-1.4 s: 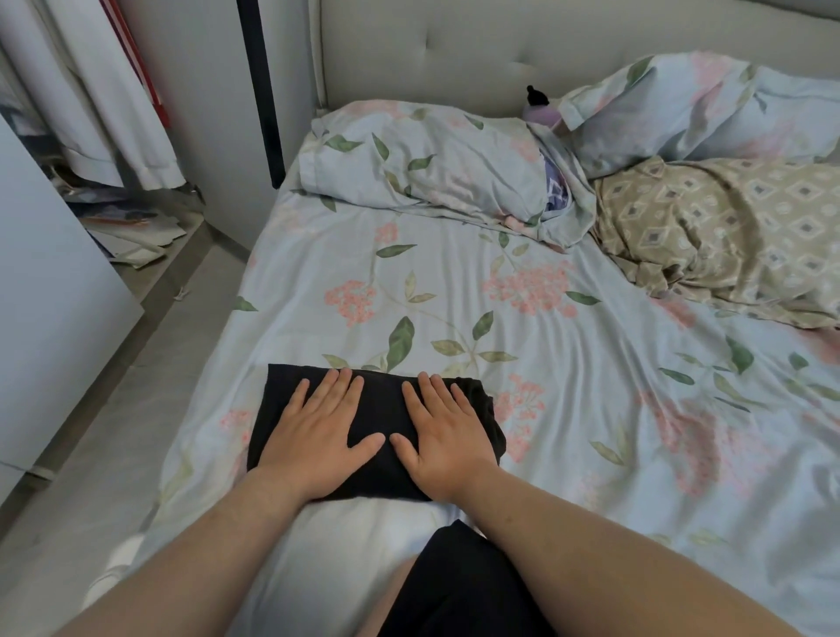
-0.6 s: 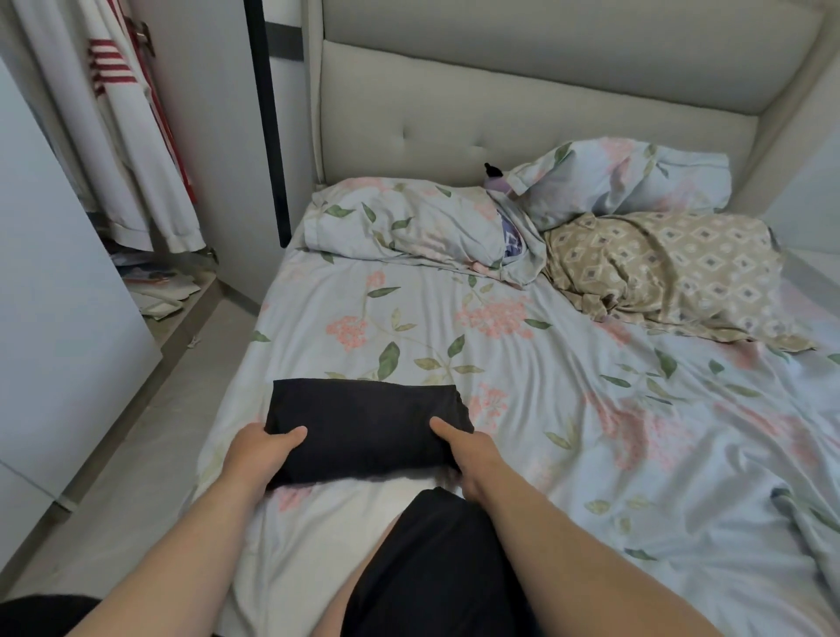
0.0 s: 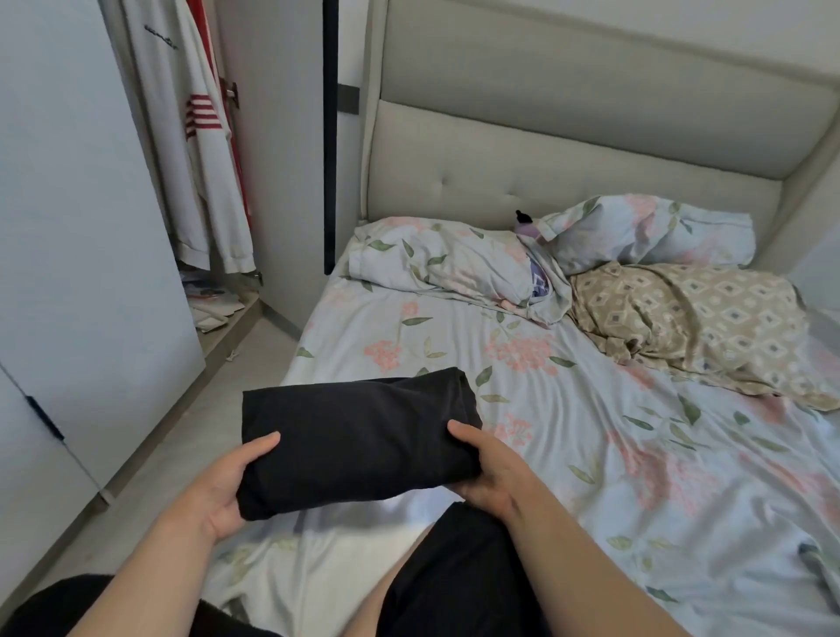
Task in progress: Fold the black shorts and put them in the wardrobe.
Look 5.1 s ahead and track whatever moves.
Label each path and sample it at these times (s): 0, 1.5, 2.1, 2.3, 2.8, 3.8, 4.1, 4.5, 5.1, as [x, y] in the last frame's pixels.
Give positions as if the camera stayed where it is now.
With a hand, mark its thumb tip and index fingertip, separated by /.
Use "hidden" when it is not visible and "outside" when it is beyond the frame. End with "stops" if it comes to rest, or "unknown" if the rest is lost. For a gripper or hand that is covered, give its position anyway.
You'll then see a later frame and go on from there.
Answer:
folded black shorts: [360, 443] [244, 150] outside outside outside outside outside outside outside
left hand: [285, 441]/[294, 444] [129, 118]/[155, 128] outside outside outside outside outside outside outside
right hand: [436, 434]/[432, 424] [306, 152]/[307, 166] outside outside outside outside outside outside outside

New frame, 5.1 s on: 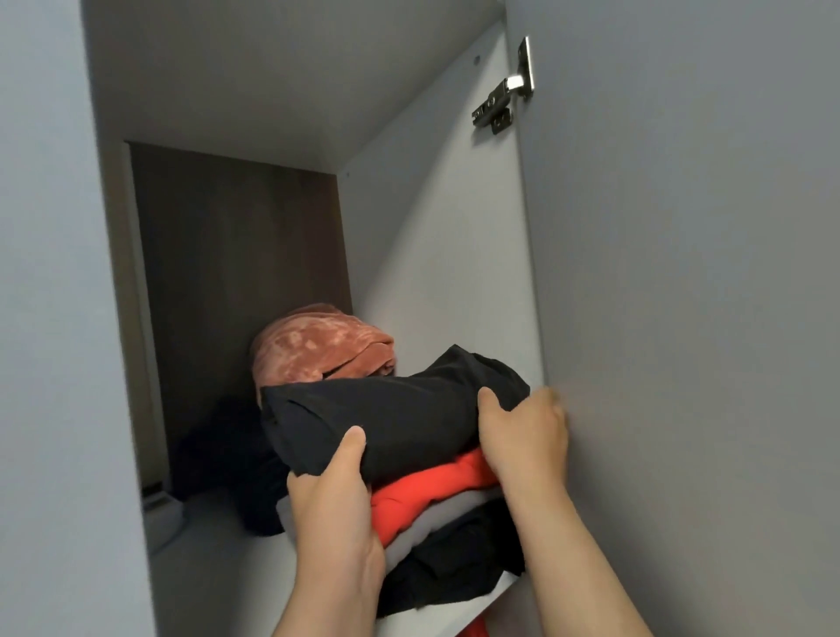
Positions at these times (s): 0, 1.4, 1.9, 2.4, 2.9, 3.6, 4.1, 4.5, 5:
folded black shorts: [394, 418] [386, 435] [459, 613] stops
white wardrobe door with black handle: [696, 328] [696, 328] [696, 328] [696, 328] [696, 328] [696, 328] [696, 328] outside outside
left hand: [358, 426]/[336, 428] [409, 418]/[376, 393] outside/[469, 590] outside outside outside outside outside outside
right hand: [483, 399]/[517, 403] [447, 396]/[451, 375] [522, 592]/[522, 517] outside outside outside outside unknown

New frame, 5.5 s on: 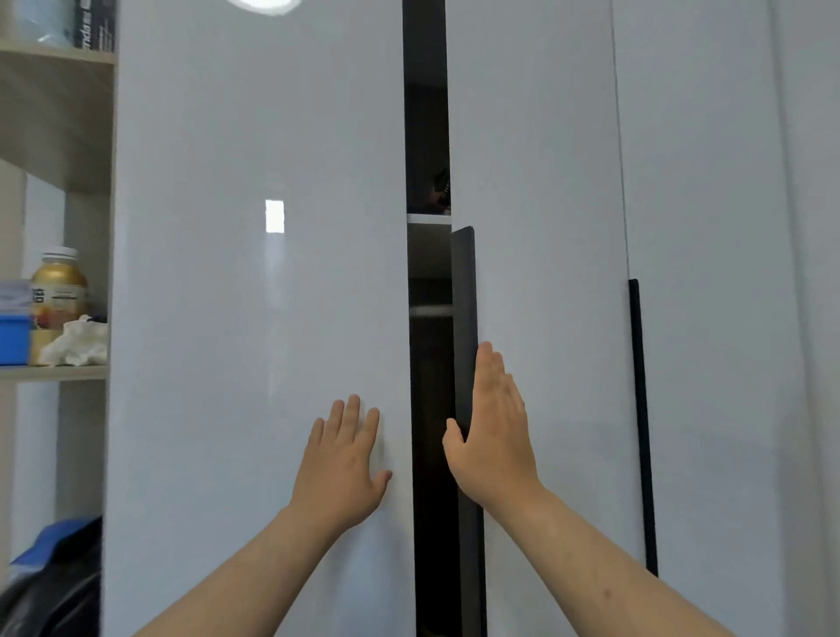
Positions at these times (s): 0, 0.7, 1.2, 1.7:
white wardrobe door with black handle: [545, 335] [519, 344] [521, 356] [524, 354]
left hand: [390, 460]/[370, 398] [375, 484]/[352, 409] [377, 487]/[353, 409] [369, 473]/[352, 415]
right hand: [448, 420]/[477, 345] [438, 464]/[442, 395] [433, 464]/[439, 406] [439, 462]/[444, 405]

